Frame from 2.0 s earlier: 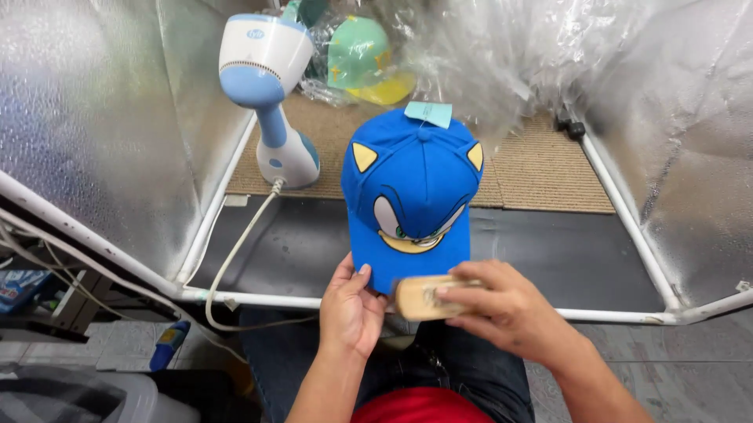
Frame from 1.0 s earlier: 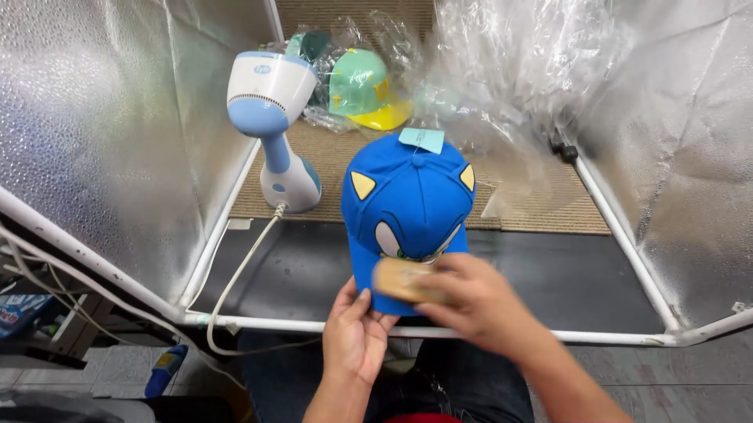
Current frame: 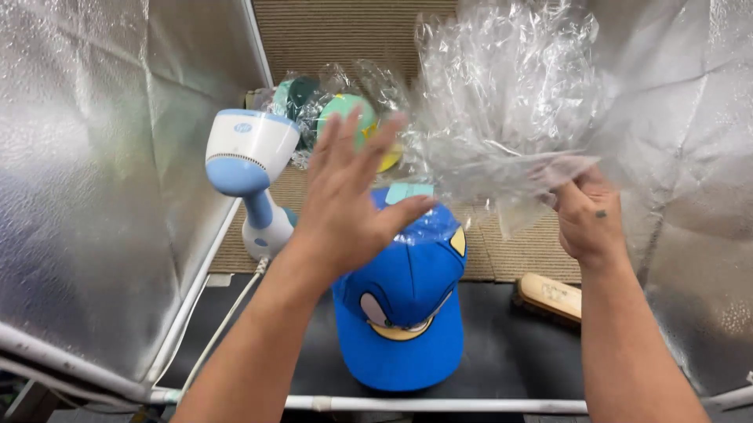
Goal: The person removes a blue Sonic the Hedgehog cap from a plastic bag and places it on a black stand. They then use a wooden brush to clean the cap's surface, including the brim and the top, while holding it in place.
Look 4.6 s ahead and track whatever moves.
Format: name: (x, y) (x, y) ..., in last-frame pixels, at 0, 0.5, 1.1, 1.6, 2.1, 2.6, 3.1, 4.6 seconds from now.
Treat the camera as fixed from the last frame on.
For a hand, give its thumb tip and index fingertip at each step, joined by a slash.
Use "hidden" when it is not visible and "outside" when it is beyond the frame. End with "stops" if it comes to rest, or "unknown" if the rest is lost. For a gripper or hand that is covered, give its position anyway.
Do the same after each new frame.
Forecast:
blue Sonic cap: (400, 288) (400, 288) (400, 288) (400, 288) (400, 288) (400, 288) (400, 288) (401, 258)
wooden brush: (551, 300) (551, 300) (551, 300) (551, 300) (551, 300) (551, 300) (551, 279) (345, 321)
clear plastic bag: (494, 182) (650, 8) outside (608, 21) (535, 76) hidden hidden hidden
left hand: (423, 199)/(395, 115) (537, 51)/(543, 38) (569, 114)/(580, 102) (534, 94)/(525, 95) (521, 108)/(523, 108) (479, 107)/(484, 90) (334, 332)/(293, 286) (339, 323)/(351, 312)
right hand: (544, 164)/(543, 164) (726, 42)/outside outside (545, 60)/(593, 42) (534, 109)/(539, 98) (565, 94)/(572, 83) (562, 310)/(558, 263) (367, 338)/(347, 319)

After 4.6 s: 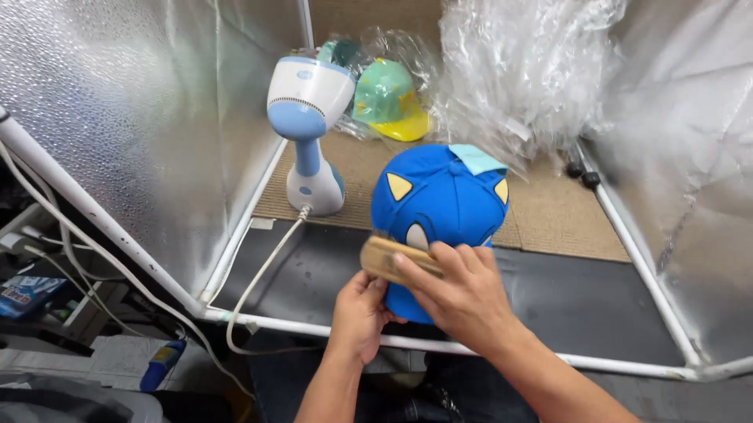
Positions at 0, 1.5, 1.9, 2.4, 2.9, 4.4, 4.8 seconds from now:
blue Sonic cap: (438, 223) (434, 231) (431, 235) (427, 240) (431, 224) (444, 217) (439, 226)
wooden brush: (400, 261) (524, 261) (533, 195) (504, 219) (475, 277) (391, 269) (477, 303)
left hand: (385, 269)/(394, 262) (390, 266)/(383, 253) (390, 268)/(389, 254) (389, 265)/(387, 251) (392, 264)/(382, 249) (391, 279)/(396, 267) (385, 284)/(393, 270)
right hand: (416, 279)/(403, 259) (514, 277)/(521, 246) (501, 238)/(516, 194) (486, 239)/(508, 196) (476, 288)/(475, 265) (390, 294)/(395, 246) (468, 324)/(467, 279)

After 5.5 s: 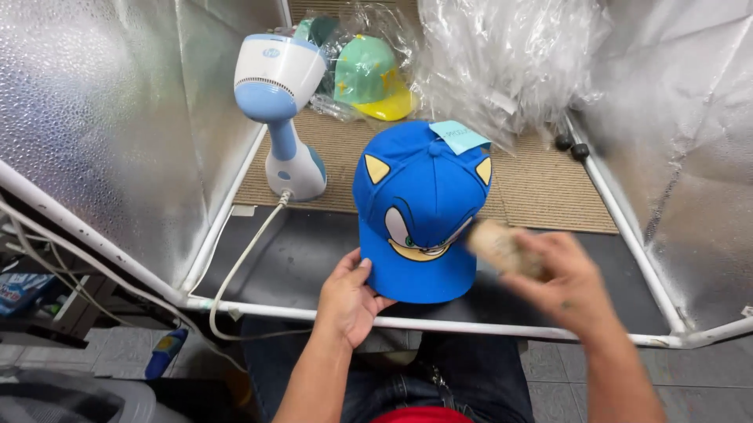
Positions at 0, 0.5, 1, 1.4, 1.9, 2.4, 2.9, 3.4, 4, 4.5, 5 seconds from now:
blue Sonic cap: (421, 209) (422, 204) (423, 202) (422, 194) (419, 195) (418, 186) (415, 194) (417, 195) (416, 199) stops
wooden brush: (506, 250) (515, 248) (460, 261) (504, 233) (496, 265) (399, 261) (445, 240) (416, 194) (480, 134) (509, 167) (521, 188)
left hand: (365, 255)/(370, 242) (369, 249)/(370, 238) (383, 253)/(367, 217) (383, 244)/(368, 221) (367, 242)/(369, 222) (345, 241)/(371, 239) (381, 248)/(366, 228) (380, 250)/(360, 225) (380, 247)/(358, 226) (362, 241)/(346, 218) (362, 237)/(341, 215)
right hand: (504, 277)/(513, 233) (510, 283)/(522, 236) (460, 297)/(463, 245) (499, 259)/(506, 219) (497, 289)/(503, 241) (416, 289)/(411, 246) (468, 250)/(460, 223) (433, 221)/(438, 174) (474, 164)/(495, 127) (497, 204)/(528, 171) (526, 196)/(535, 177)

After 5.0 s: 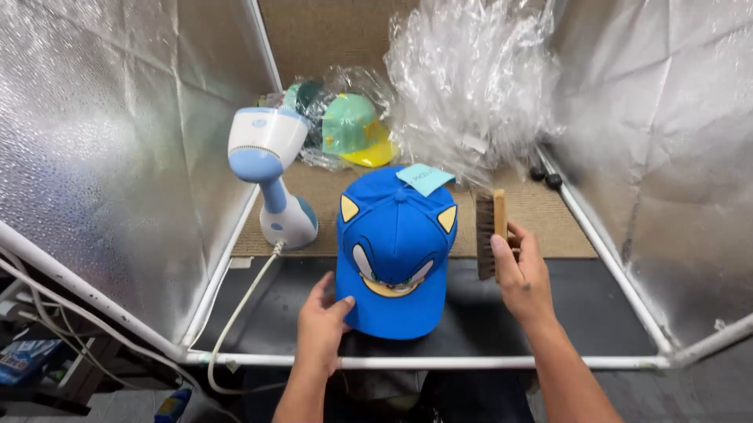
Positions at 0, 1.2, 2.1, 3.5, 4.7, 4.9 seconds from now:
wooden brush: (492, 233) (422, 167) (460, 190) (465, 201) (463, 177) (420, 175)
left hand: (349, 288)/(331, 268) (406, 231)/(371, 206) stops
right hand: (494, 240)/(505, 221) (434, 178)/(437, 159) (457, 180)/(458, 178) (469, 189)/(469, 181) (456, 203)/(465, 181) (424, 189)/(425, 171)

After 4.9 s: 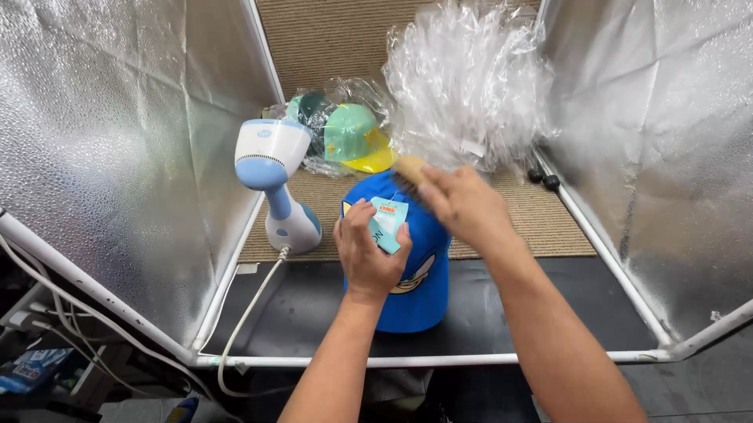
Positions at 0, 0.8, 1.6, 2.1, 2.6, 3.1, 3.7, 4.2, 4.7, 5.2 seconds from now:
blue Sonic cap: (398, 249) (393, 256) (397, 252) (398, 252) (393, 251) (396, 248) (431, 256) (431, 256) (443, 268) (446, 263)
wooden brush: (419, 179) (393, 182) (469, 225) (446, 174) (468, 203) (472, 218) (527, 173) (407, 159) (435, 183) (399, 196)
left hand: (404, 231)/(376, 214) (405, 231)/(378, 216) (404, 232)/(378, 215) (405, 233)/(378, 216) (403, 231)/(377, 215) (395, 251)/(359, 222) (404, 282)/(389, 258) (430, 186)/(401, 142) (425, 195)/(428, 178) (406, 218)/(400, 188)
right hand: (424, 192)/(424, 175) (412, 186)/(405, 171) (476, 221)/(470, 216) (444, 189)/(449, 175) (477, 198)/(472, 196) (495, 214)/(478, 219) (523, 185)/(541, 171) (459, 188)/(451, 175) (459, 193)/(452, 190) (452, 190)/(449, 188)

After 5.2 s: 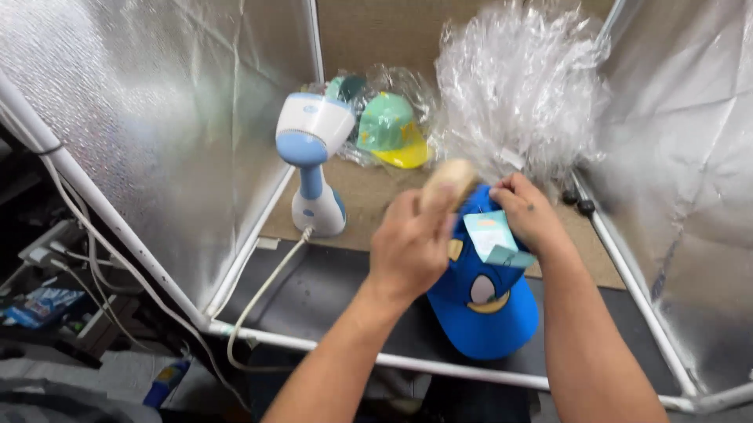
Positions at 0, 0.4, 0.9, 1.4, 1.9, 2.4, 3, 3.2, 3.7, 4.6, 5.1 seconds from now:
wooden brush: (445, 194) (406, 230) (386, 239) (421, 190) (433, 164) (427, 173) (482, 176) (418, 189) (413, 196) (389, 239) (404, 235)
left hand: (448, 217)/(447, 186) (401, 245)/(387, 218) (396, 247)/(384, 229) (422, 205)/(417, 186) (446, 183)/(440, 176) (435, 183)/(426, 178) (478, 189)/(476, 178) (424, 182)/(415, 186) (421, 196)/(415, 189) (391, 248)/(380, 235) (402, 259)/(386, 228)
right hand: (495, 196)/(490, 193) (494, 194)/(484, 187) (493, 196)/(485, 190) (491, 193)/(491, 188) (492, 195)/(488, 195) (507, 196)/(504, 194) (517, 188)/(512, 194) (513, 192)/(507, 198) (513, 193)/(508, 198) (511, 190)/(505, 198) (439, 252)/(442, 235)

